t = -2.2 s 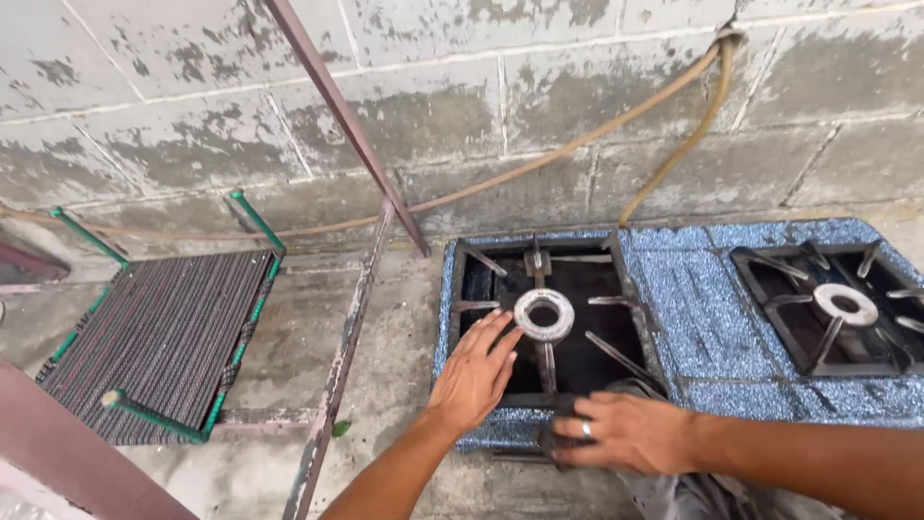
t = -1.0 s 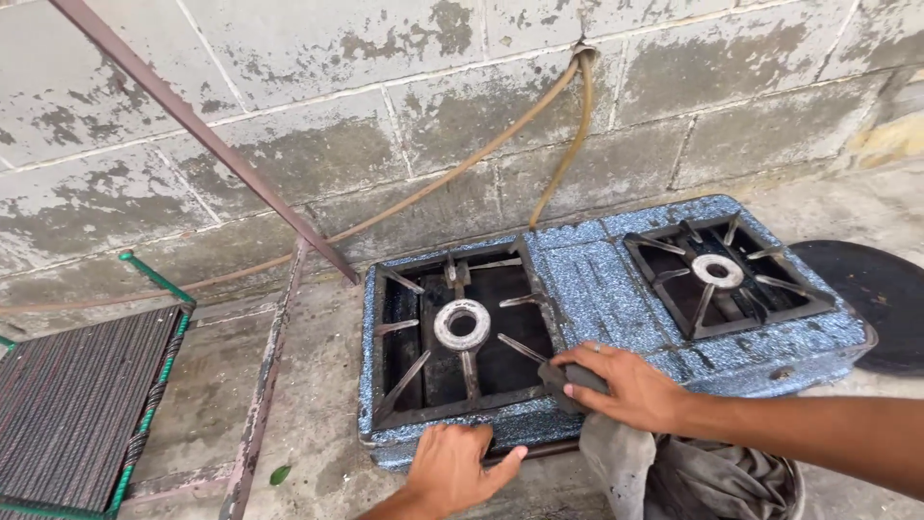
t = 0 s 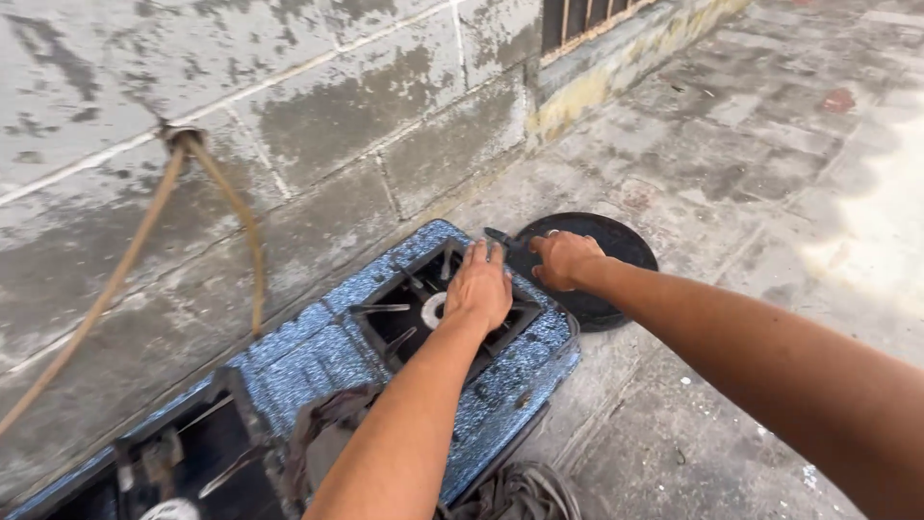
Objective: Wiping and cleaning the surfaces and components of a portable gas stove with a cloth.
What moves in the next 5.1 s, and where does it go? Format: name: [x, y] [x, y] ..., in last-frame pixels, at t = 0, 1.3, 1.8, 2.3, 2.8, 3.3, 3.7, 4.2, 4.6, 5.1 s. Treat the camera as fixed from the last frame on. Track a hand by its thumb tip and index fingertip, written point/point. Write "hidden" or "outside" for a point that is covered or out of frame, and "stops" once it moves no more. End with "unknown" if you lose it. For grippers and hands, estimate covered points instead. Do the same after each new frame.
round black griddle pan: [586, 269] [581, 285] [614, 264] [549, 247] [334, 344] [226, 440] [214, 450] [201, 468] stops
large grey cloth: [332, 441] [332, 441] [332, 441] [332, 441] [332, 441] [332, 441] [332, 441] [430, 468] [378, 492] [344, 473]
left hand: [507, 275]/[493, 246] [521, 269]/[512, 272] [539, 243]/[537, 246] [441, 195]/[454, 226] [174, 286]/[208, 337] outside/[87, 472] outside/[80, 503] [251, 439]/[190, 417] [204, 455]/[151, 443] [191, 474]/[127, 474]
right hand: [534, 274]/[534, 249] [654, 280]/[659, 278] [704, 268]/[701, 267] [640, 231]/[642, 230] [445, 278]/[453, 275] [343, 348]/[354, 340] [323, 350]/[330, 342] [388, 383]/[372, 370] [205, 422]/[186, 394] [245, 424]/[226, 420]

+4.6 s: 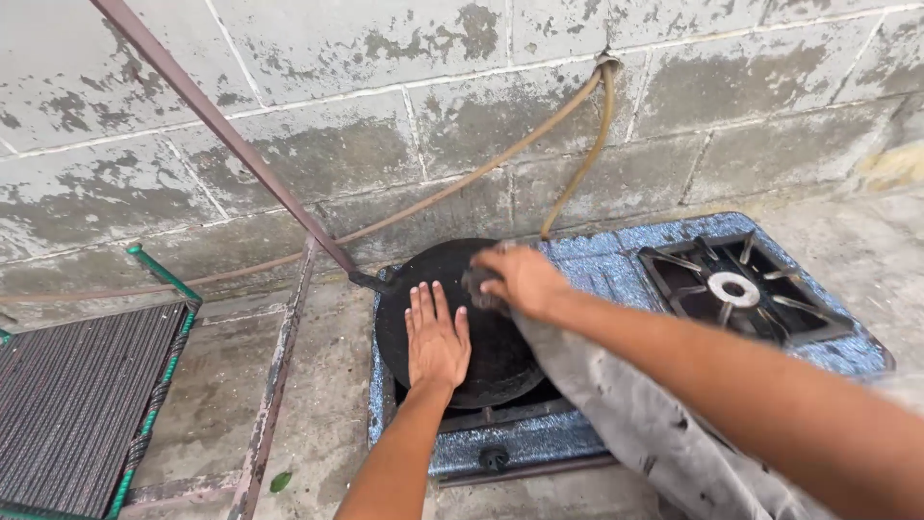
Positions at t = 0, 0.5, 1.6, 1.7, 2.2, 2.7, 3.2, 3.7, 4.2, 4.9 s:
large grey cloth: [642, 412] [579, 372] [554, 352] [543, 340] [528, 310] [543, 309] [540, 355] [555, 374] [554, 399] [598, 393]
left hand: [465, 310]/[436, 281] [452, 317]/[415, 292] [459, 320]/[417, 293] [468, 319]/[419, 291] [422, 311]/[386, 292] [413, 306]/[373, 288] [416, 300]/[399, 275] [406, 297]/[378, 271] [446, 305]/[410, 274] [432, 305]/[409, 282]
right hand: [486, 288]/[480, 261] [500, 306]/[488, 295] [472, 288]/[460, 278] [475, 258]/[467, 245] [451, 288]/[444, 275] [420, 313]/[413, 300] [474, 249]/[471, 235] [463, 335]/[436, 317] [516, 297]/[491, 289] [497, 359]/[471, 350]

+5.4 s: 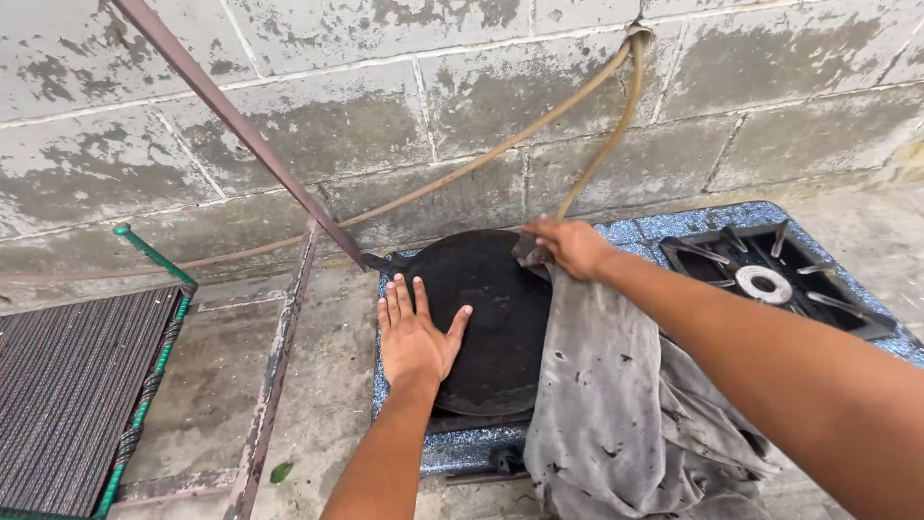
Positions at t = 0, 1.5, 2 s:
large grey cloth: [624, 397] [633, 420] [579, 394]
left hand: [468, 307]/[412, 275] [487, 345]/[496, 319] [387, 344]/[363, 327]
right hand: [541, 244]/[524, 227] [516, 270]/[502, 243] [428, 293]/[430, 254]

